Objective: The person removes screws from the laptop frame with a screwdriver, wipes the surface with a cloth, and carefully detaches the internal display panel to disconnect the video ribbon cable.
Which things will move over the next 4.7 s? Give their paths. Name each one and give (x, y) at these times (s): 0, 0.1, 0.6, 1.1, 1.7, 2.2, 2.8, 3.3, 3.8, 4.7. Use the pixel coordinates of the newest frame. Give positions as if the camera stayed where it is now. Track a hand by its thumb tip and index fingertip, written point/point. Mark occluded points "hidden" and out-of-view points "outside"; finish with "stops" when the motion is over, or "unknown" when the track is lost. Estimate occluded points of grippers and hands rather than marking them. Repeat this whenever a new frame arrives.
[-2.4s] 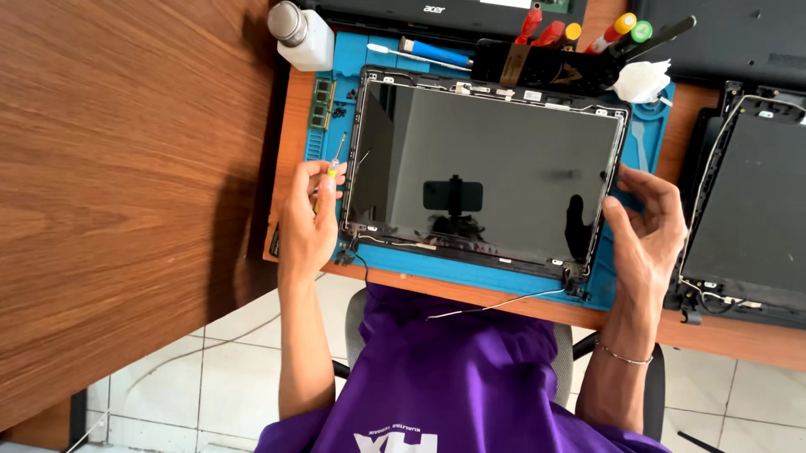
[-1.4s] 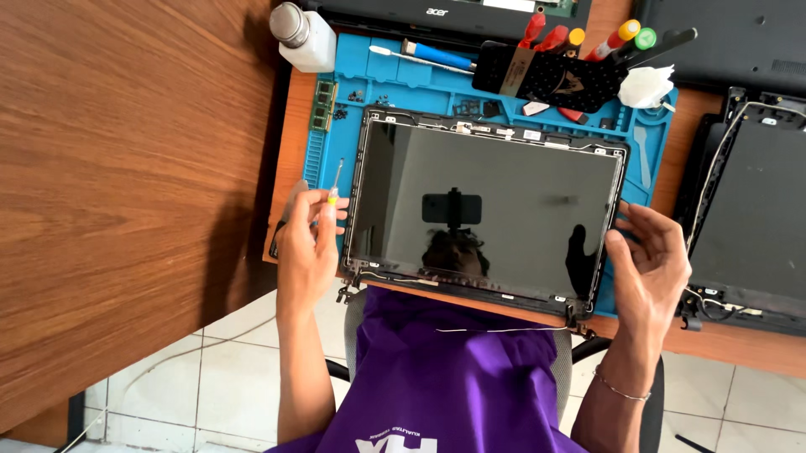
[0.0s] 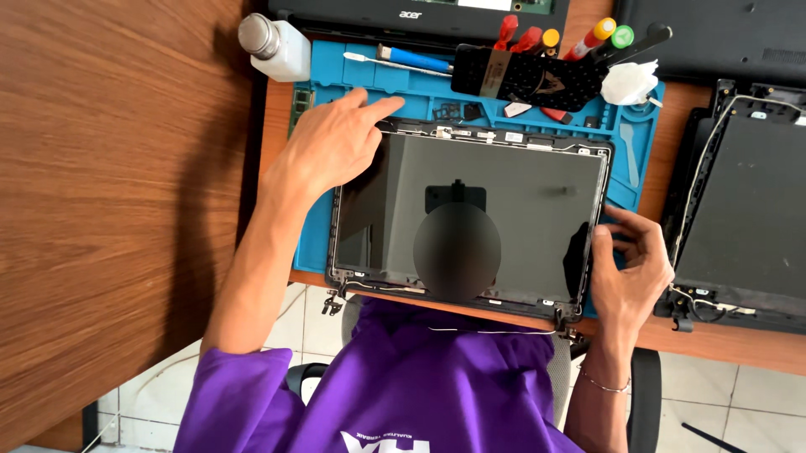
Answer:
laptop display assembly: (466, 219) (466, 219) (466, 219) (468, 216) (468, 202) (464, 195) (456, 186) stops
yellow-green screwdriver: hidden hidden (323, 141) (321, 187) (319, 173) (323, 172) hidden hidden hidden hidden
left hand: (373, 127)/(395, 98) (370, 128)/(391, 101) (332, 139)/(328, 147) (338, 180)/(335, 174) (335, 168)/(335, 159) (337, 168)/(338, 158) (475, 262)/(487, 242) (553, 305)/(556, 302) (556, 305)/(560, 305) (589, 335)/(583, 330)
right hand: (601, 227)/(612, 210) (602, 227)/(612, 210) (604, 225)/(613, 210) (604, 230)/(618, 211) (603, 220)/(622, 200) (609, 222)/(618, 200) (590, 283)/(585, 264) (584, 315)/(582, 280) (584, 314)/(584, 281) (587, 320)/(598, 284)

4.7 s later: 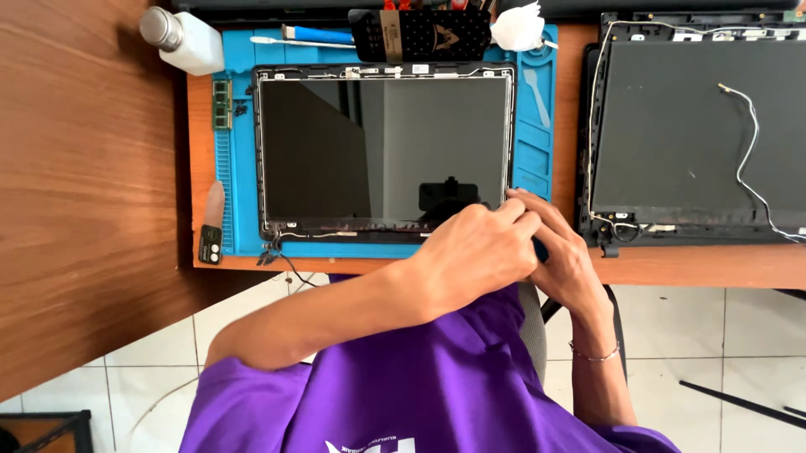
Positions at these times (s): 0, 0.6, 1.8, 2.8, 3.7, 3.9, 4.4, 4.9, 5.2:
left hand: (506, 255)/(500, 252) (522, 253)/(520, 251) (522, 248)/(519, 239) (517, 255)/(511, 235) (510, 247)/(510, 233) (503, 247)/(505, 228) (510, 245)/(512, 229) (507, 249)/(502, 234) (494, 240)/(493, 226)

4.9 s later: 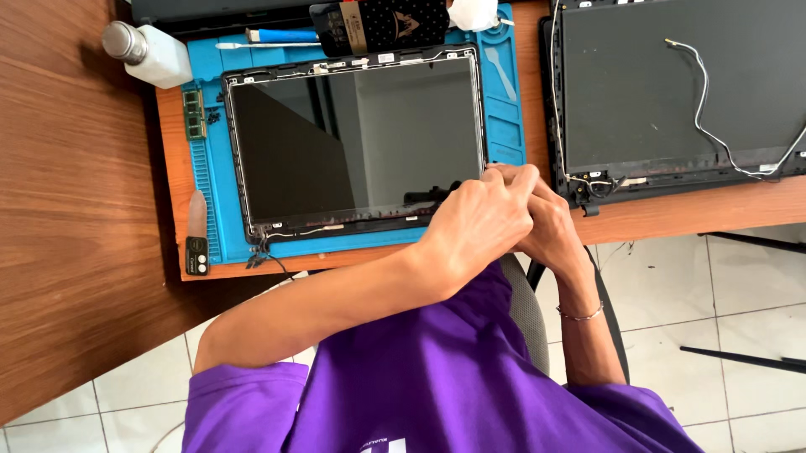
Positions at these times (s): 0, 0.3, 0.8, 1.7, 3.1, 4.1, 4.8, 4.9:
laptop display assembly: (356, 142) (356, 142) (356, 142) (356, 142) (354, 148) (364, 164) (378, 171) (380, 173)
yellow-green screwdriver: hidden hidden (431, 198) (343, 198) (233, 193) (234, 203) (226, 207) (222, 218)
left hand: (494, 216)/(488, 201) (481, 208)/(478, 194) (427, 202)/(414, 195) (340, 203)/(330, 198) (226, 195)/(226, 197) (229, 208)/(237, 208) (222, 213)/(221, 212) (220, 223)/(213, 223)
right hand: (489, 220)/(496, 187) (501, 211)/(496, 185) (480, 209)/(473, 183) (422, 187)/(418, 165) (465, 146)/(479, 106) (473, 155)/(489, 111) (481, 161)/(493, 125) (482, 158)/(494, 124)

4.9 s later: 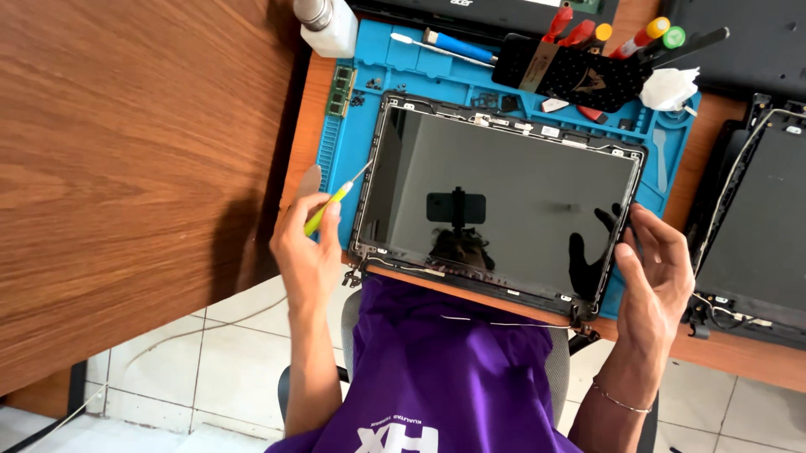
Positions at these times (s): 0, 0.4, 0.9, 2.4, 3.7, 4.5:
laptop display assembly: (496, 208) (495, 205) (501, 206) (501, 200) (500, 181) (526, 151)
yellow-green screwdriver: (338, 198) (334, 211) (330, 215) (341, 188) (345, 178) (337, 168)
left hand: (335, 203)/(326, 199) (332, 217)/(323, 213) (324, 218)/(319, 216) (355, 204)/(361, 204) (361, 187)/(360, 211) (357, 166)/(344, 180)
right hand: (619, 245)/(645, 216) (621, 243)/(643, 215) (625, 241)/(644, 216) (644, 237)/(671, 207) (649, 227)/(677, 195) (678, 222)/(724, 198)

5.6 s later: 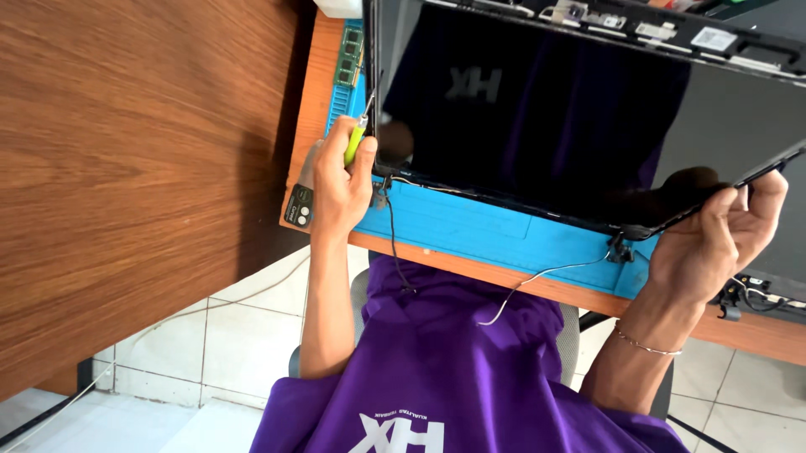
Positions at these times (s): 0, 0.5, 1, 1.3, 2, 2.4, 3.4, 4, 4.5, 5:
laptop display assembly: (554, 113) (559, 112) (557, 113) (551, 112) (563, 117) (555, 128) (547, 186) (544, 188) (534, 184) (538, 162)
yellow-green screwdriver: (358, 131) (359, 187) (363, 176) (359, 174) (362, 150) (359, 158) (386, 185) (386, 179) (371, 168) (376, 158)
left hand: (378, 134)/(368, 140) (374, 185)/(364, 177) (388, 193)/(368, 195) (379, 188)/(362, 190) (380, 148)/(370, 169) (377, 154)/(366, 178) (389, 187)/(372, 203) (390, 183)/(369, 204) (376, 177)/(365, 194) (389, 162)/(357, 185)
right hand: (725, 180)/(738, 174) (716, 175)/(730, 158) (714, 170)/(734, 147) (712, 168)/(728, 144) (705, 170)/(719, 146) (696, 175)/(712, 149) (677, 218)/(692, 192) (667, 222)/(685, 199) (673, 213)/(678, 196) (670, 203)/(681, 182)

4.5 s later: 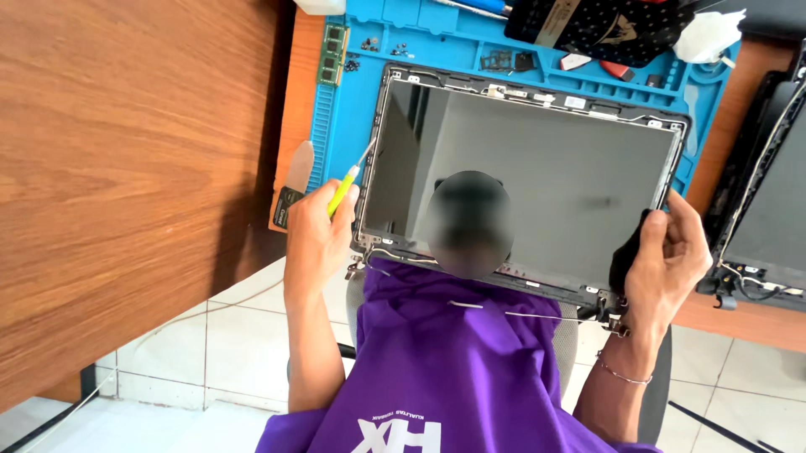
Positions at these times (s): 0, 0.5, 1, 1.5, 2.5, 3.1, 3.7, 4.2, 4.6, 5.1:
laptop display assembly: (514, 189) (517, 167) (509, 162) (507, 156) (511, 146) (519, 150) (518, 155) (526, 153) (537, 149) (537, 149)
yellow-green screwdriver: (350, 177) (355, 167) (349, 157) (342, 154) (464, 191) (475, 185) (513, 173) (634, 116) hidden hidden
left hand: (356, 187)/(346, 203) (367, 171)/(337, 195) (355, 166)/(340, 178) (350, 163)/(338, 176) (466, 199)/(469, 191) (480, 192)/(481, 183) (511, 182)/(507, 176) (624, 125)/(615, 112) (675, 83)/(658, 86) (692, 82)/(683, 81)
right hand: (658, 212)/(662, 194) (653, 202)/(664, 180) (641, 197)/(656, 181) (652, 201)/(664, 183) (583, 290)/(594, 283) (581, 302)/(608, 287) (621, 219)/(646, 185) (635, 197)/(645, 176) stops

